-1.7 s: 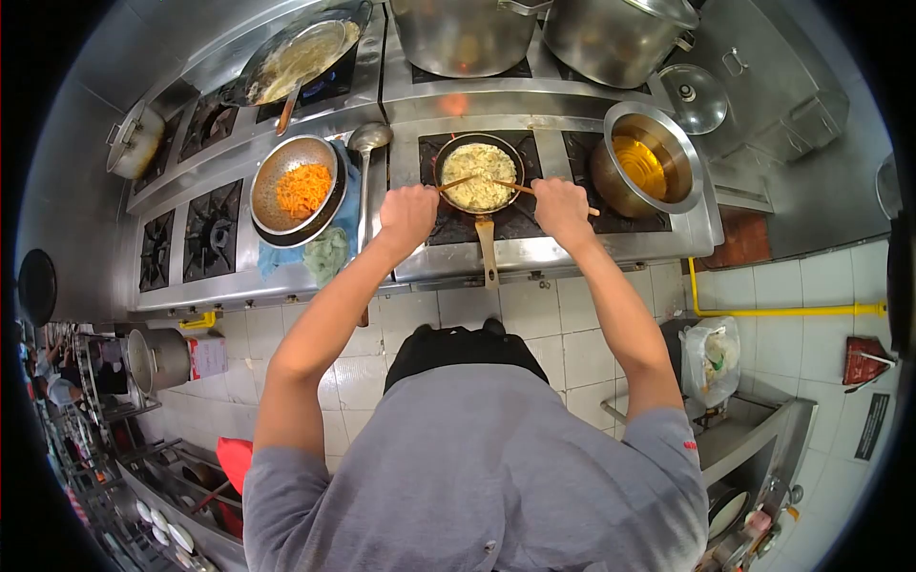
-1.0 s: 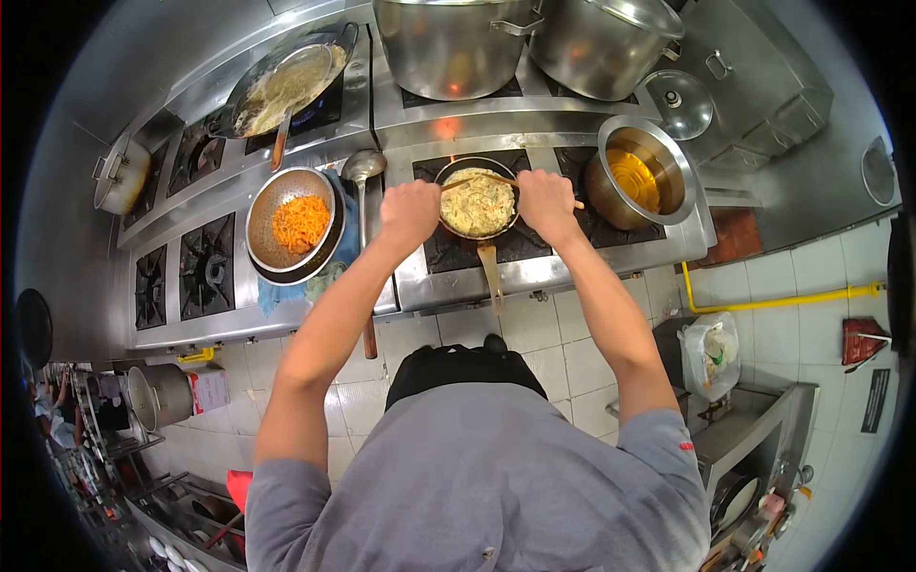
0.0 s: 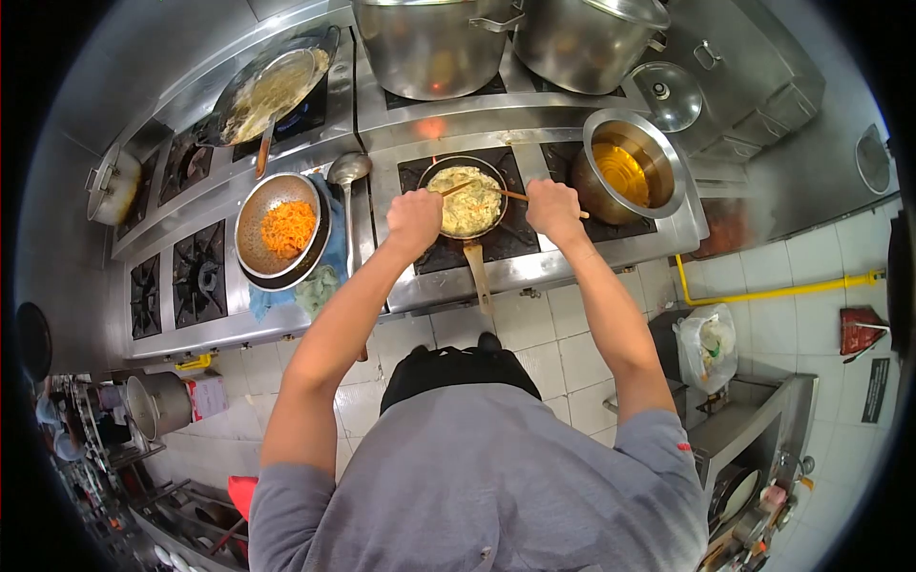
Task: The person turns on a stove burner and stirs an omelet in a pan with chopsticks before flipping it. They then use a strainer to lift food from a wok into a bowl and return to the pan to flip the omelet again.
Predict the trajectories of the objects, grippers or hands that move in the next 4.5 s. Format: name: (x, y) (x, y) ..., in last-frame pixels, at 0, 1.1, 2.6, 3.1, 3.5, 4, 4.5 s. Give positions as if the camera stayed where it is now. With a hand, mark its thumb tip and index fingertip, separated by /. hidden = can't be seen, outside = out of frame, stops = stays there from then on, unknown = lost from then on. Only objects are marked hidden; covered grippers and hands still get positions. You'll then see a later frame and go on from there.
wooden chopstick: (447, 193) (446, 207) (427, 218) (408, 221) (408, 223) (429, 230) (421, 218)
wooden chopstick: (524, 197) (544, 193) (504, 212) (490, 216) (491, 225) (511, 216) (495, 204)
left hand: (431, 209)/(428, 210) (422, 223)/(422, 223) (396, 236)/(403, 229) (379, 232)/(381, 231) (383, 233)/(383, 232) (398, 249)/(401, 244) (394, 236)/(395, 232)
right hand: (538, 200)/(538, 199) (556, 197)/(555, 195) (522, 213)/(521, 213) (508, 217)/(506, 219) (507, 219)/(504, 220) (529, 213)/(525, 212) (511, 202)/(511, 203)

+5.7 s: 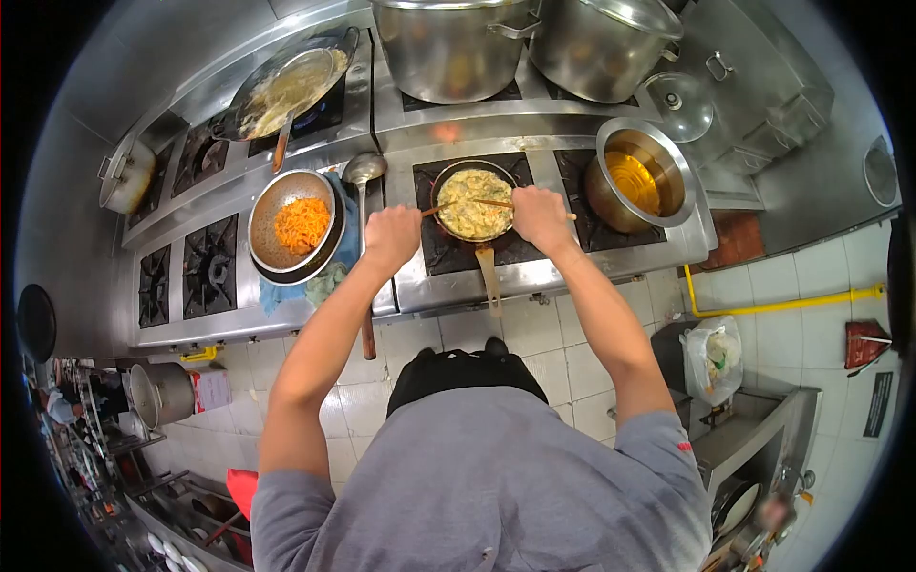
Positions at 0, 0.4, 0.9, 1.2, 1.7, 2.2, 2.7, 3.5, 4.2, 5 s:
wooden chopstick: (431, 210) (436, 194) (435, 205) (438, 202) (444, 208) (453, 197) (447, 188) (462, 197) (454, 218) (454, 232)
wooden chopstick: (510, 204) (501, 187) (524, 203) (514, 191) (532, 203) (533, 195) (527, 181) (556, 202) (556, 202) (541, 210)
left hand: (407, 228)/(408, 226) (418, 209)/(416, 211) (410, 225)/(411, 224) (412, 222)/(414, 218) (410, 235)/(418, 226) (429, 214)/(429, 215) (425, 206)/(424, 209) (438, 217)/(442, 213) (427, 242)/(434, 230) (425, 257)/(431, 249)
right hand: (525, 207)/(524, 207) (516, 187)/(515, 188) (538, 206)/(537, 207) (529, 196)/(527, 196) (544, 208)/(544, 208) (545, 199)/(545, 199) (537, 185)/(538, 185) (570, 210)/(570, 208) (568, 206)/(568, 204) (552, 209)/(550, 209)

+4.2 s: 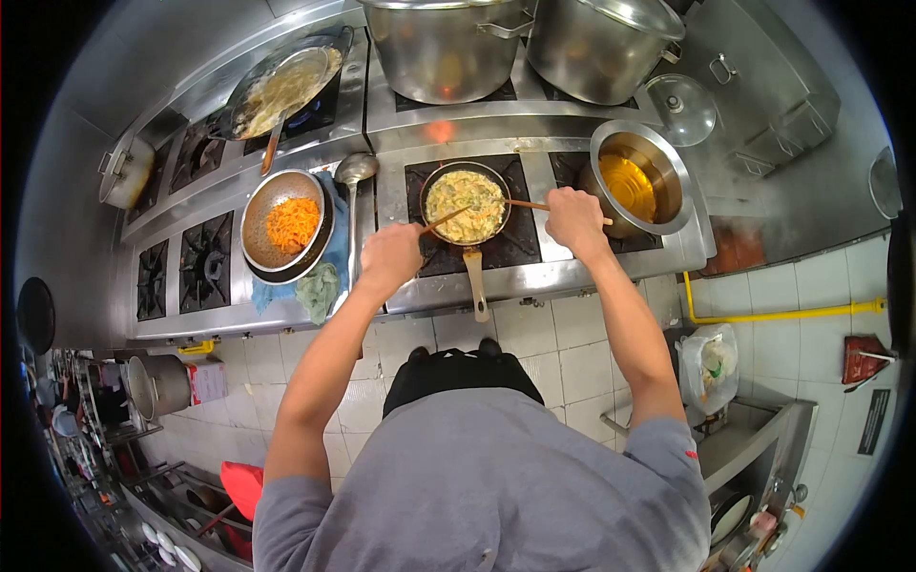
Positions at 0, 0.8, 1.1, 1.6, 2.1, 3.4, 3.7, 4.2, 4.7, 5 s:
wooden chopstick: (437, 223) (437, 237) (428, 244) (413, 275) (411, 287) (278, 369) (319, 343) (322, 341) (315, 348) (291, 411)
wooden chopstick: (542, 207) (527, 216) (538, 221) (532, 245) (417, 316) (278, 367) (319, 342) (322, 340) (315, 346) (291, 410)
long steel ladle with wooden handle: (352, 242) (352, 242) (352, 242) (352, 242) (352, 242) (282, 131) (282, 130) (294, 123) (290, 123) (287, 123)
stove burner knob: hidden hidden hidden hidden hidden (326, 334) (326, 334) (359, 315) (376, 317) (376, 317)
left hand: (409, 247)/(417, 235) (406, 262)/(414, 254) (397, 267)/(405, 256) (395, 309)/(395, 303) (419, 327)/(424, 326) (291, 360)/(300, 358) (322, 329)/(335, 326) (326, 324)/(332, 320) (320, 334)/(330, 333) (297, 402)/(306, 401)
right hand: (555, 212)/(555, 210) (538, 215)/(536, 215) (555, 223)/(554, 222) (559, 268)/(556, 262) (442, 347)/(444, 347) (262, 195)/(265, 194) (254, 184)/(255, 183) (252, 171)/(258, 168) stops

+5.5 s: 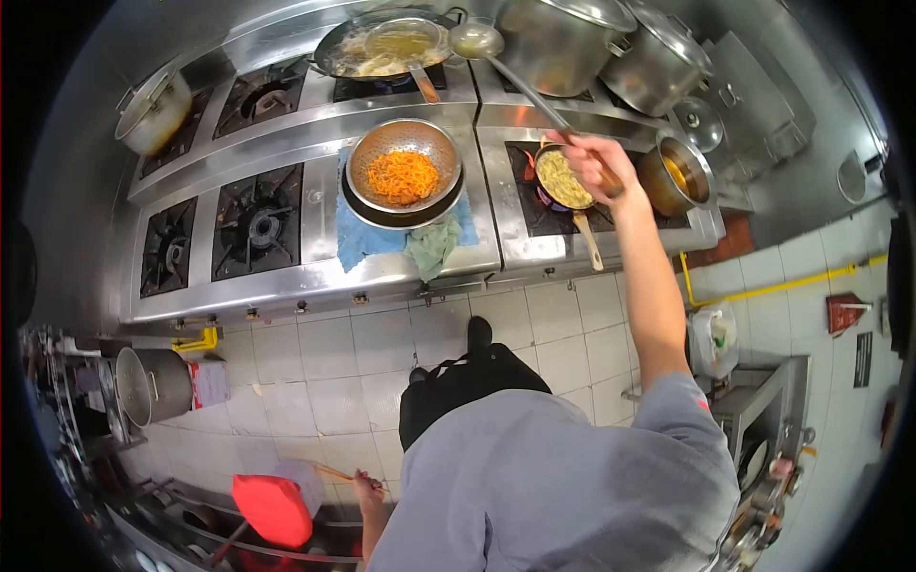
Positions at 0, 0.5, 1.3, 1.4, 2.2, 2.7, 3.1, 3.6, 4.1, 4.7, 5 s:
wooden chopstick: (341, 475) (298, 396) (348, 403) (355, 403) (396, 400) (389, 393) (333, 371) (279, 418) (302, 439) (325, 436) (311, 412)
wooden chopstick: (342, 473) (301, 396) (351, 401) (358, 402) (399, 398) (392, 392) (336, 370) (282, 417) (304, 437) (327, 434) (314, 410)
long steel ladle with wooden handle: (540, 104) (628, 219) (639, 206) (646, 205) (664, 242) (610, 237) (550, 227) (483, 208) stops
mesh strainer with wooden handle: (402, 40) (402, 40) (402, 40) (402, 40) (402, 40) (402, 40) (402, 40) (402, 40) (404, 42) (430, 5) (456, 11)
left hand: (354, 468)/(363, 474) (316, 403)/(321, 414) (369, 417)/(374, 429) (377, 416)/(382, 429) (419, 417)/(423, 430) (413, 403)/(424, 416) (358, 398)/(364, 412) (301, 437)/(309, 447) (327, 455)/(339, 462) (347, 449)/(358, 461) (333, 431)/(342, 442)
right hand: (576, 140)/(555, 136) (642, 276)/(635, 264) (658, 280)/(649, 265) (663, 276)/(655, 261) (683, 319)/(677, 300) (615, 315)/(620, 304) (545, 301)/(553, 291) (496, 258)/(503, 242) (431, 75)/(421, 87) (494, 39)/(497, 43) (485, 49)/(493, 46)

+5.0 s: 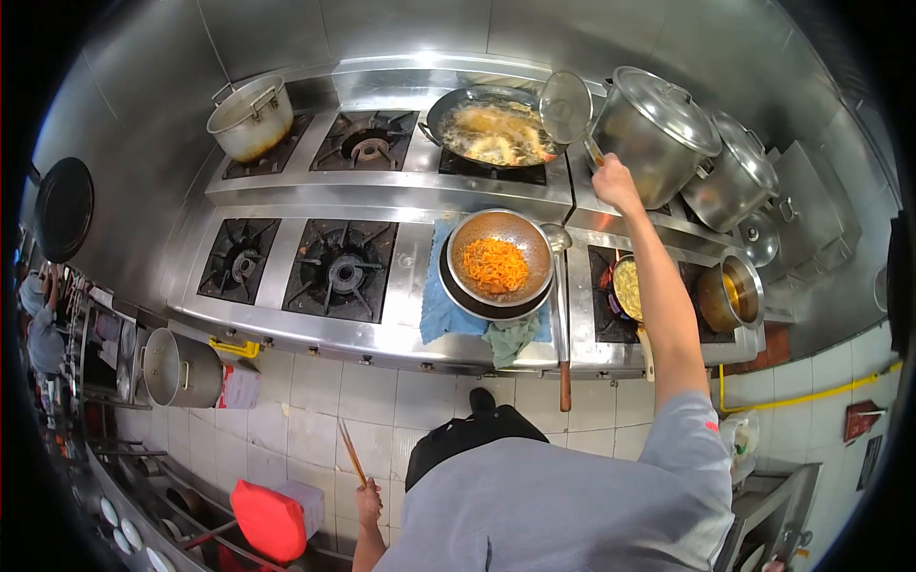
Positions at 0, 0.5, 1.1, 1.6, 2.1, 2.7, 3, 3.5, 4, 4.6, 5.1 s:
wooden chopstick: (353, 456) (361, 486) (344, 472) (360, 480) (363, 468) (366, 470) (369, 474) (370, 482) (365, 471) (351, 474) (350, 471)
wooden chopstick: (356, 455) (364, 484) (347, 471) (363, 478) (365, 466) (369, 468) (372, 472) (373, 480) (368, 470) (354, 472) (353, 471)
mesh strainer with wooden handle: (565, 107) (552, 122) (533, 129) (501, 131) (477, 136) (496, 101) (533, 79) (550, 121) (561, 114) (564, 132) (501, 250)
left hand: (370, 478)/(376, 490) (381, 503)/(388, 514) (360, 493)/(368, 504) (381, 502)/(388, 514) (382, 491)/(387, 503) (385, 493)/(391, 505) (388, 495)/(395, 507) (390, 504)/(397, 516) (382, 494)/(388, 506) (369, 496)/(375, 508) (363, 497)/(366, 508)
right hand: (601, 170)/(606, 166) (608, 153)/(603, 156) (587, 185)/(583, 175) (552, 190)/(547, 185) (540, 183)/(537, 183) (550, 185)/(551, 164) (581, 164)/(581, 143) (611, 159)/(607, 150) (641, 156)/(634, 150) (581, 277)/(587, 272) (552, 397)/(556, 374)

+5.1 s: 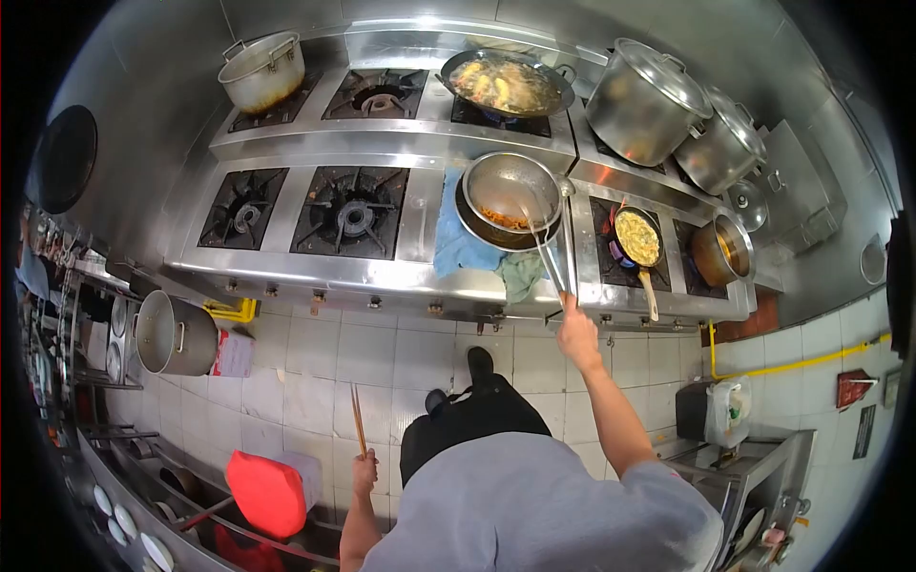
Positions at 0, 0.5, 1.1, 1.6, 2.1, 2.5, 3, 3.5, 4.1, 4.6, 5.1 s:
wooden chopstick: (358, 422) (366, 445) (402, 481) (368, 432) (379, 477) (376, 502) (376, 522) (383, 492) (467, 441) (479, 432) (482, 369)
wooden chopstick: (361, 422) (369, 443) (405, 478) (370, 430) (381, 475) (379, 501) (379, 521) (385, 491) (469, 441) (482, 432) (484, 370)
mesh strainer with wooden handle: (512, 190) (525, 62) (498, 77) (504, 57) (484, 78) stops
small frying pan with omelet: (637, 237) (637, 237) (637, 237) (637, 237) (637, 237) (637, 237) (637, 237) (637, 237) (637, 237) (634, 256) (635, 251)
left hand: (371, 450)/(375, 462) (384, 470)/(390, 482) (425, 493)/(436, 504) (390, 456)/(397, 469) (401, 497)/(408, 509) (394, 520)/(401, 533) (394, 542)/(399, 554) (399, 513)/(402, 522) (474, 469)/(472, 481) (490, 460)/(488, 473) (487, 400)/(483, 413)
right hand: (571, 321)/(574, 297) (577, 174)/(577, 158) (556, 120)/(551, 103) (532, 123)/(529, 122) (505, 146)/(485, 156) (494, 320)/(494, 321) (499, 318)/(498, 317) (567, 418)/(564, 419) (675, 311)/(659, 311) (677, 297)/(675, 304) (673, 301)/(672, 305)

